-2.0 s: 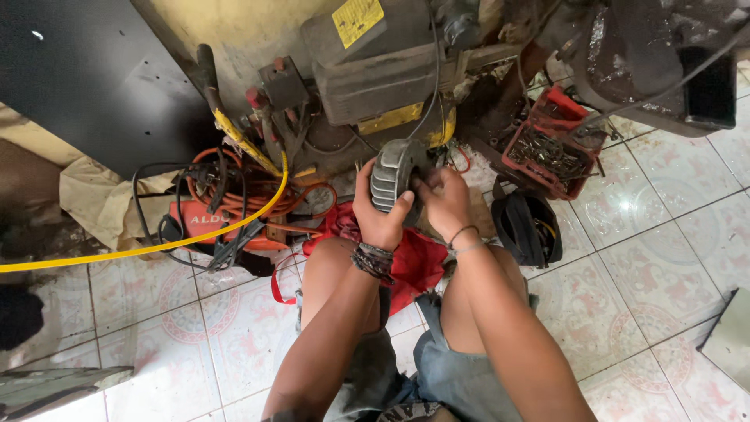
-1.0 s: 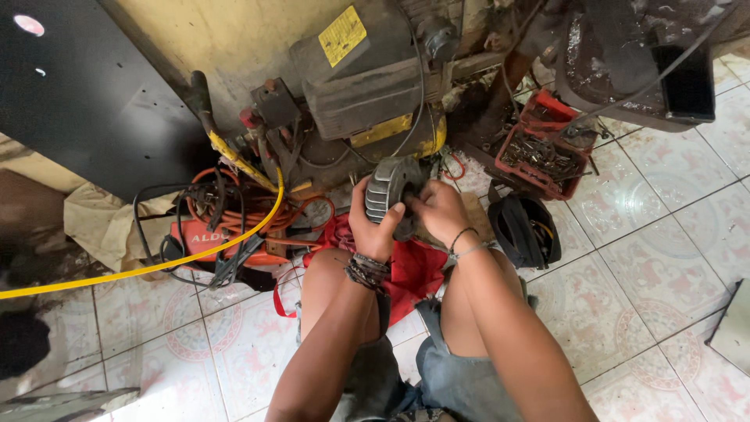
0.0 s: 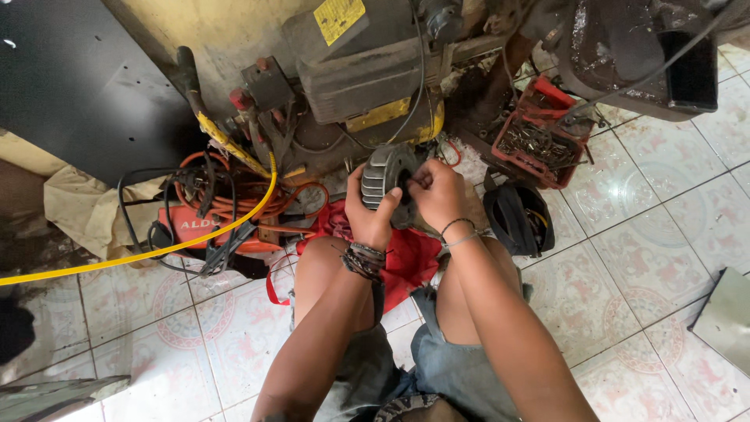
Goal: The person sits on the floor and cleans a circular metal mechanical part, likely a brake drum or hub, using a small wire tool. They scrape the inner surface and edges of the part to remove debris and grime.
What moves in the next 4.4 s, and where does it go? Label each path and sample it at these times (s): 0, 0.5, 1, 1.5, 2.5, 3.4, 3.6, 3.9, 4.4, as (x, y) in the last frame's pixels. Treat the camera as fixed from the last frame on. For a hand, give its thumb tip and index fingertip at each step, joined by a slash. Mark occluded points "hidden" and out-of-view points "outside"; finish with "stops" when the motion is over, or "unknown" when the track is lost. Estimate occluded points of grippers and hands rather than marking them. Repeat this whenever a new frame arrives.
left hand: (398, 191)/(371, 166) (406, 197)/(375, 164) (402, 197)/(371, 166) (405, 196)/(374, 164) (413, 197)/(379, 165) (403, 198)/(376, 168) (375, 190)/(361, 162) (360, 191)/(364, 171) (360, 195)/(357, 176)
right hand: (409, 185)/(414, 181) (413, 183)/(418, 179) (408, 190)/(410, 186) (413, 187)/(415, 183) (416, 194)/(420, 191) (413, 192)/(418, 189) (455, 160)/(459, 156) (434, 169)/(433, 159) (407, 187)/(403, 181)

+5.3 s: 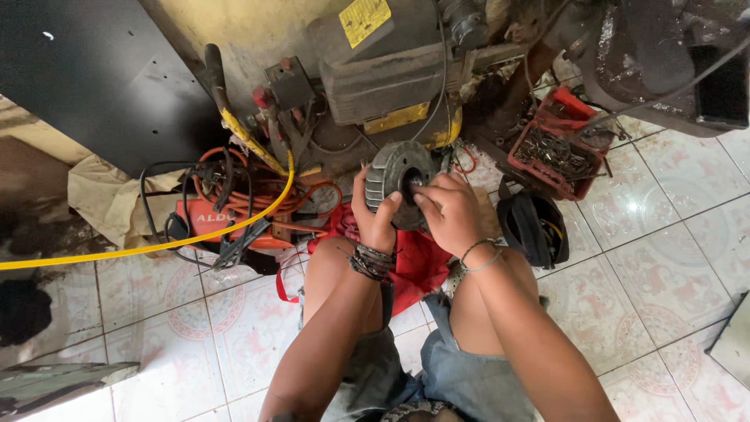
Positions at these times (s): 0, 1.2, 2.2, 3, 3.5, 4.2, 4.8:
round finned grey metal part: (402, 182) (423, 196) (400, 183) (402, 184) (401, 185) (406, 185) (407, 186)
left hand: (396, 192)/(375, 165) (396, 175)/(400, 167) (380, 172)/(379, 174) (389, 172)/(382, 175) (391, 174)/(383, 176) (398, 175)/(389, 178) (372, 162)/(404, 168)
right hand: (415, 196)/(411, 190) (455, 166)/(446, 162) (411, 203)/(408, 198) (413, 223)/(412, 184) (407, 233)/(404, 196) (422, 223)/(414, 194) (410, 208)/(413, 194)

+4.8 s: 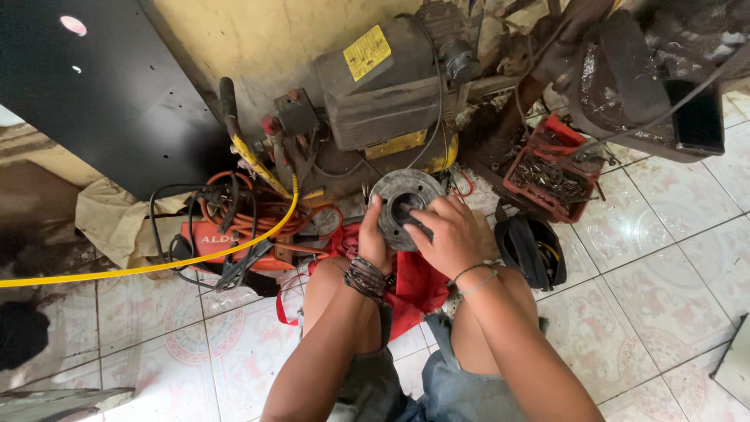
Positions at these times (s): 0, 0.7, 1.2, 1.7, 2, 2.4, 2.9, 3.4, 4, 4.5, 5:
left hand: (373, 184)/(403, 190) (375, 201)/(375, 198) (384, 196)/(379, 196) (395, 193)/(383, 191) (393, 193)/(382, 192) stops
right hand: (409, 227)/(412, 214) (414, 214)/(414, 217) (409, 238)/(402, 216) (418, 241)/(409, 218) (417, 240)/(407, 219) (415, 235)/(404, 218) (417, 242)/(404, 220) (421, 241)/(409, 224) (419, 242)/(408, 222) (412, 237)/(402, 219) (422, 232)/(410, 220)

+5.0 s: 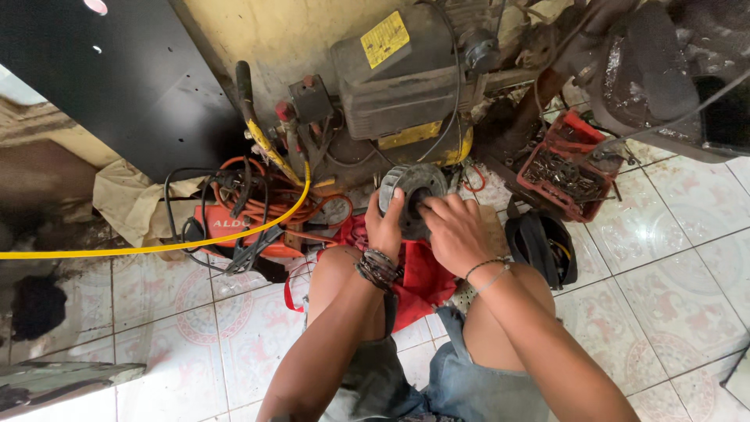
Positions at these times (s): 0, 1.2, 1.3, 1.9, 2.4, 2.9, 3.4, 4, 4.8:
right hand: (432, 224)/(420, 211) (432, 235)/(425, 202) (432, 230)/(424, 194) (439, 227)/(425, 196) (441, 228)/(427, 206) (434, 229)/(426, 212) (439, 229)/(433, 215) (433, 229)/(432, 215) (435, 231)/(428, 200)

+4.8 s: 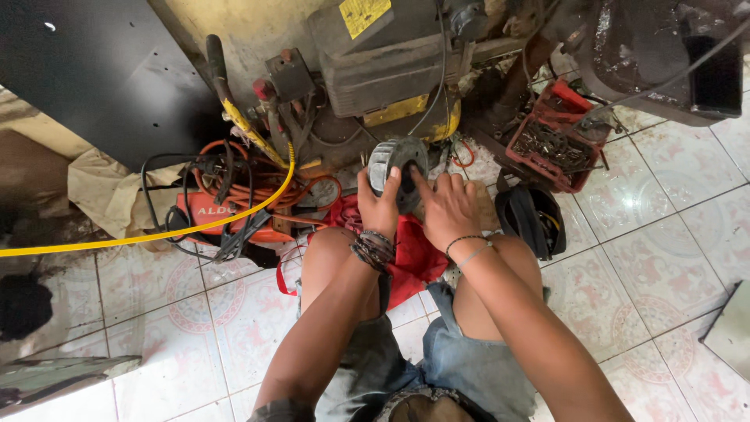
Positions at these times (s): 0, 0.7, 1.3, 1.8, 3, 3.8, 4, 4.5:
right hand: (426, 207)/(417, 176) (423, 208)/(414, 180) (419, 213)/(414, 181) (424, 212)/(416, 176) (417, 219)/(414, 191) (411, 221)/(409, 185) (422, 211)/(417, 172) (413, 220)/(412, 183)

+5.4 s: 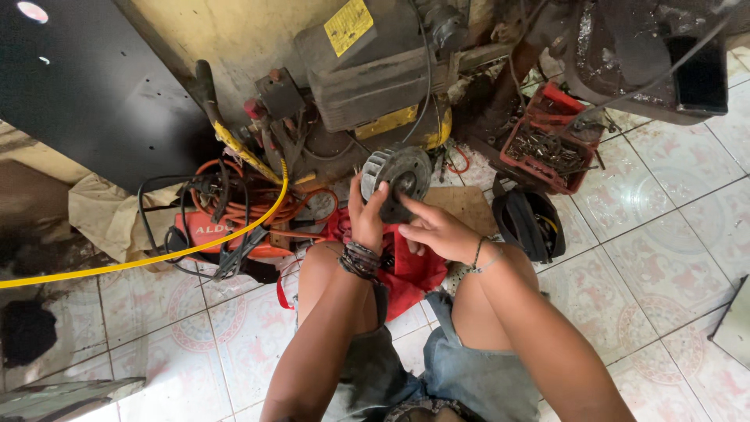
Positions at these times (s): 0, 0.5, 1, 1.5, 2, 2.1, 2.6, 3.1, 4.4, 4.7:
left hand: (384, 183)/(372, 169) (387, 181)/(374, 173) (388, 180)/(375, 176) (389, 180)/(379, 180) (390, 182)/(380, 181) (389, 179)/(379, 181) (391, 184)/(383, 188) (382, 185)/(376, 190) (388, 181)/(382, 180) (387, 184)/(381, 185)
right hand: (401, 230)/(398, 197) (414, 219)/(407, 185) (406, 229)/(399, 200) (424, 224)/(409, 187) (423, 229)/(408, 193) (429, 225)/(409, 189) (432, 228)/(409, 197) (420, 235)/(405, 201) (408, 243)/(402, 200) (405, 246)/(402, 204)

